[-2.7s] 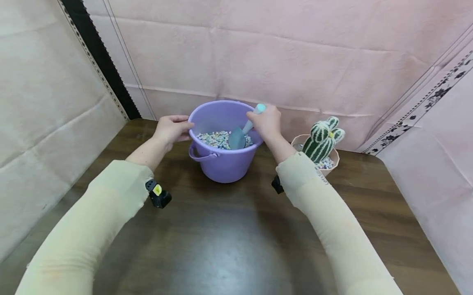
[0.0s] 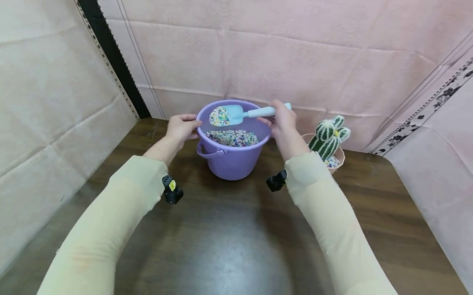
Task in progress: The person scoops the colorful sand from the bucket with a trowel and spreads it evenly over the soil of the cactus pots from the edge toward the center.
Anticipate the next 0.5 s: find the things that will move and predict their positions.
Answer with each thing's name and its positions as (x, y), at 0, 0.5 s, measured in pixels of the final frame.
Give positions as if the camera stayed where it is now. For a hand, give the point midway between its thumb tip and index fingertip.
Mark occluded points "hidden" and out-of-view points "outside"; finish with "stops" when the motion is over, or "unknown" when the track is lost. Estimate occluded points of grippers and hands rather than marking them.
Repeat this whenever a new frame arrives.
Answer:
light blue trowel: (246, 114) (276, 102)
left hand: (197, 119) (199, 102)
right hand: (269, 104) (299, 96)

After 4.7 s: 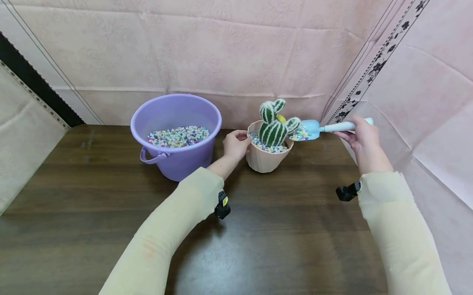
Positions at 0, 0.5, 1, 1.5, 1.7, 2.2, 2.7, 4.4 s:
right hand: (348, 120) (346, 118) (347, 115) (347, 114) (347, 113) (347, 111) (341, 107) unknown

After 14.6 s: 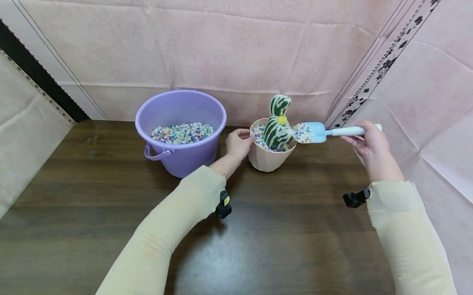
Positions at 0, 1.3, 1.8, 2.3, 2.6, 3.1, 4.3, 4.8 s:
light blue trowel: (330, 132) (328, 129) (328, 130) (326, 129) (326, 128) (326, 127) (320, 120) (319, 116)
right hand: (354, 122) (352, 117) (353, 118) (351, 117) (350, 114) (351, 114) (345, 103) (343, 97)

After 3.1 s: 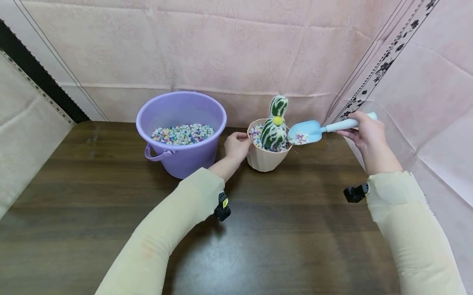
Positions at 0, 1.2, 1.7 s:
light blue trowel: (324, 129) (319, 121) (318, 117)
right hand: (349, 115) (343, 104) (342, 99)

